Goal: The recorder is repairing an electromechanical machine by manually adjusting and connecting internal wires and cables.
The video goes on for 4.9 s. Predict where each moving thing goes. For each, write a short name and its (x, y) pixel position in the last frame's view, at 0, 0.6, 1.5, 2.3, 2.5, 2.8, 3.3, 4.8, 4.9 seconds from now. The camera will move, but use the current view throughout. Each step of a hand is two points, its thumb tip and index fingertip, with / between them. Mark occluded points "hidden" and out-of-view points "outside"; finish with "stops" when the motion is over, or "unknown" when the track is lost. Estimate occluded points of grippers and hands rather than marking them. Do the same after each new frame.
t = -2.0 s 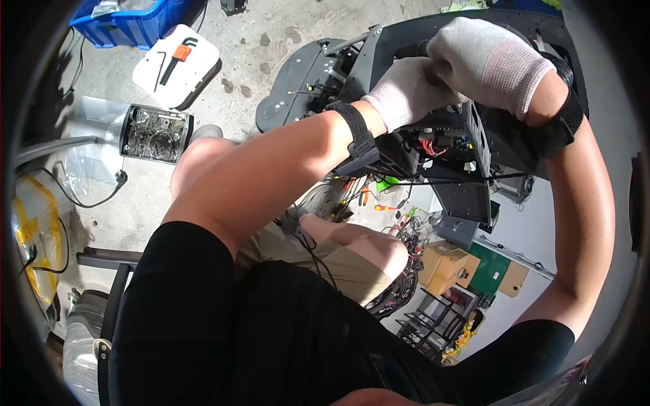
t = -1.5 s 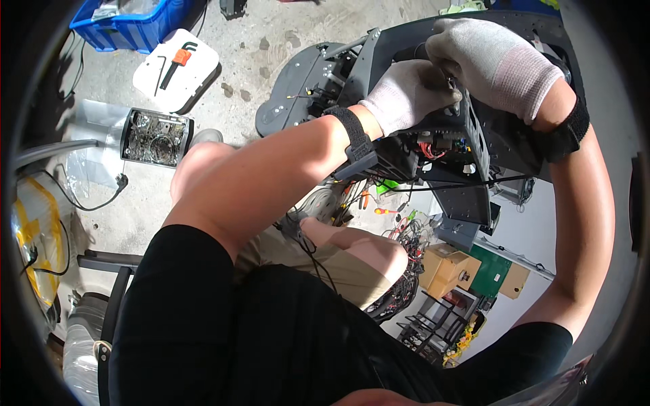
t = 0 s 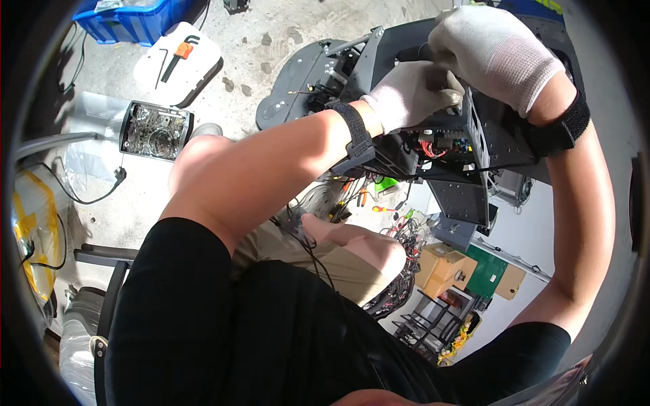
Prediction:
left hand: (462, 100)/(457, 95) (453, 99)/(441, 88) (451, 104)/(447, 87) (453, 103)/(447, 91) (449, 100)/(447, 90) (456, 102)/(451, 93) (456, 103)/(449, 92) stops
right hand: (448, 65)/(456, 51) (446, 62)/(448, 54) (444, 60)/(441, 52) (432, 60)/(428, 59) (436, 52)/(445, 49) (432, 60)/(435, 53) (444, 51)/(458, 54) (442, 65)/(457, 55) (442, 63)/(456, 52)

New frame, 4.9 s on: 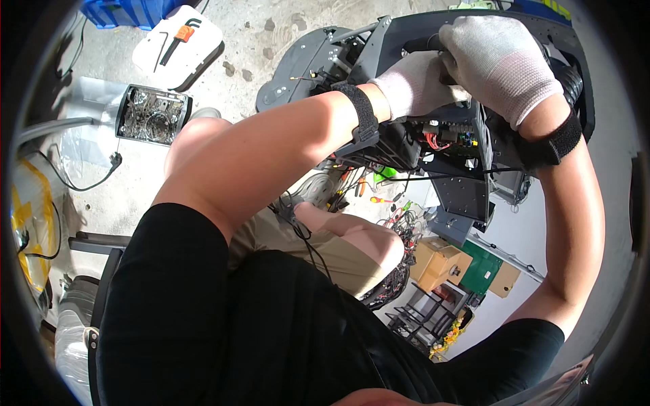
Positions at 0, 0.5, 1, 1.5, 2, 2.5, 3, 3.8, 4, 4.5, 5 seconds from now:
left hand: (466, 95)/(450, 81) (462, 95)/(454, 82) (437, 91)/(445, 89) (461, 97)/(453, 80) (464, 89)/(455, 75) (447, 90)/(450, 79) (460, 95)/(454, 78) (468, 91)/(459, 83) (464, 86)/(456, 77) (453, 92)/(444, 84) (467, 63)/(448, 85)
right hand: (451, 52)/(466, 43) (443, 54)/(451, 45) (443, 43)/(450, 37) (445, 46)/(449, 35) (439, 48)/(441, 39) (456, 55)/(470, 47) (449, 52)/(449, 43) (463, 60)/(449, 46) (472, 33)/(456, 15) (514, 96)/(518, 83) (488, 83)/(486, 77)

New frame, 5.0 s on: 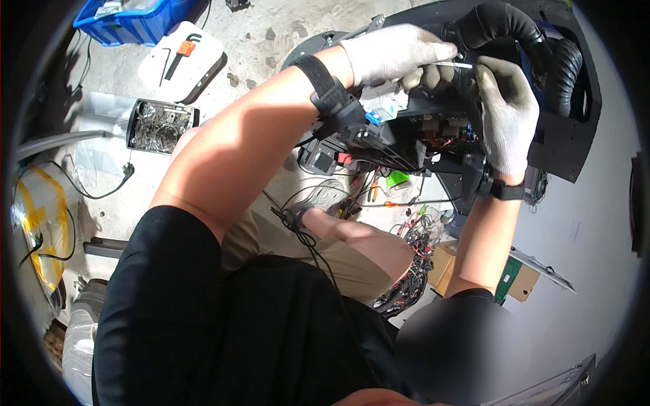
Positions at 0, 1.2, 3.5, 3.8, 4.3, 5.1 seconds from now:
small silver hex key: (453, 65) (453, 86) hidden hidden hidden hidden
left hand: (456, 51)/(441, 77) (444, 86)/(440, 74) (435, 44)/(410, 42) (432, 47)/(414, 40) (433, 50)/(412, 45) (420, 41)/(407, 28)
right hand: (482, 70)/(481, 64) (466, 119)/(479, 96) (442, 100)/(467, 76) (437, 98)/(462, 74) (432, 88)/(456, 63) (432, 87)/(455, 60)

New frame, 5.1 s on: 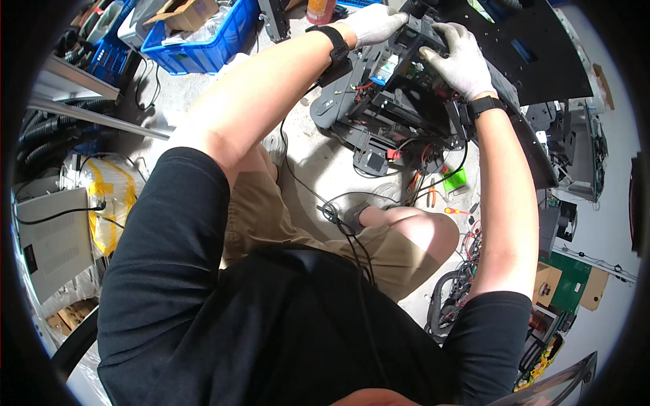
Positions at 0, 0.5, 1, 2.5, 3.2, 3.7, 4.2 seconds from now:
left hand: (405, 21)/(399, 19) (377, 15)/(368, 19) (269, 55)/(262, 58) (387, 23)/(393, 27) (398, 32)/(399, 33) (406, 34)/(408, 36) (416, 35)/(419, 36)
right hand: (427, 51)/(437, 26) (427, 52)/(437, 27) (429, 51)/(439, 26) (412, 12)/(413, 12) (398, 18)/(400, 19) (389, 19)/(390, 20) (396, 21)/(395, 22)

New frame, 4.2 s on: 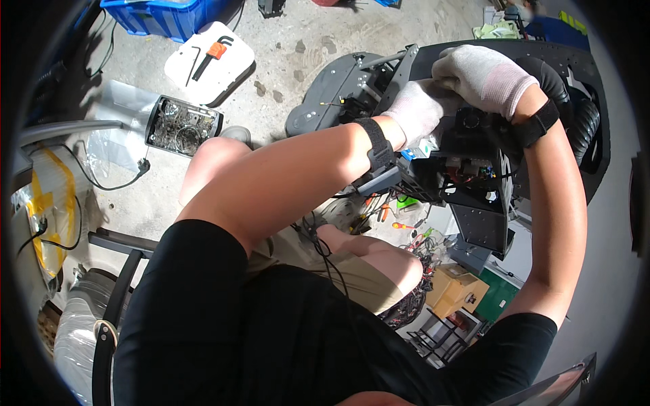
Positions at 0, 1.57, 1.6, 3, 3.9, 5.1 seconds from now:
left hand: (460, 106)/(458, 101) (458, 114)/(454, 112) (460, 114)/(455, 112) (446, 93)/(440, 94) (309, 100)/(298, 97) (429, 127)/(430, 121)
right hand: (449, 82)/(446, 79) (449, 86)/(458, 91) (448, 82)/(455, 88) (483, 116)/(489, 104) (381, 199)/(378, 195) (461, 207)/(474, 200)

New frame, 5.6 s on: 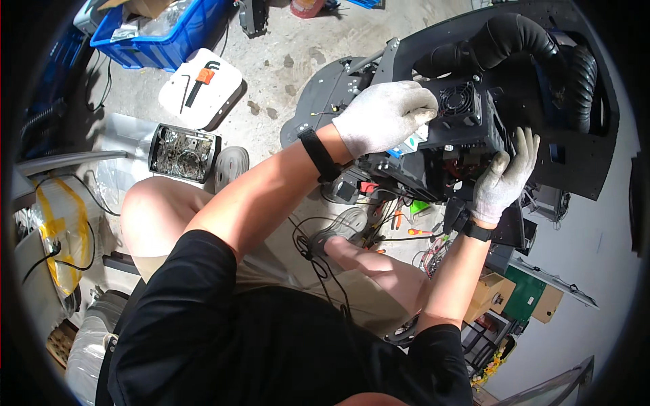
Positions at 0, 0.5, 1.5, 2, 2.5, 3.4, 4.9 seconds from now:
left hand: (426, 117)/(426, 112) (422, 115)/(425, 109) (419, 92)/(417, 102) (410, 105)/(414, 92) (422, 83)/(404, 79) (419, 95)/(405, 107) (415, 84)/(427, 78)
right hand: (502, 147)/(520, 128) (499, 142)/(512, 124) (474, 125)/(484, 116) (475, 124)/(483, 115) (478, 129)/(487, 120) (481, 129)/(488, 120) (488, 134)/(493, 122)

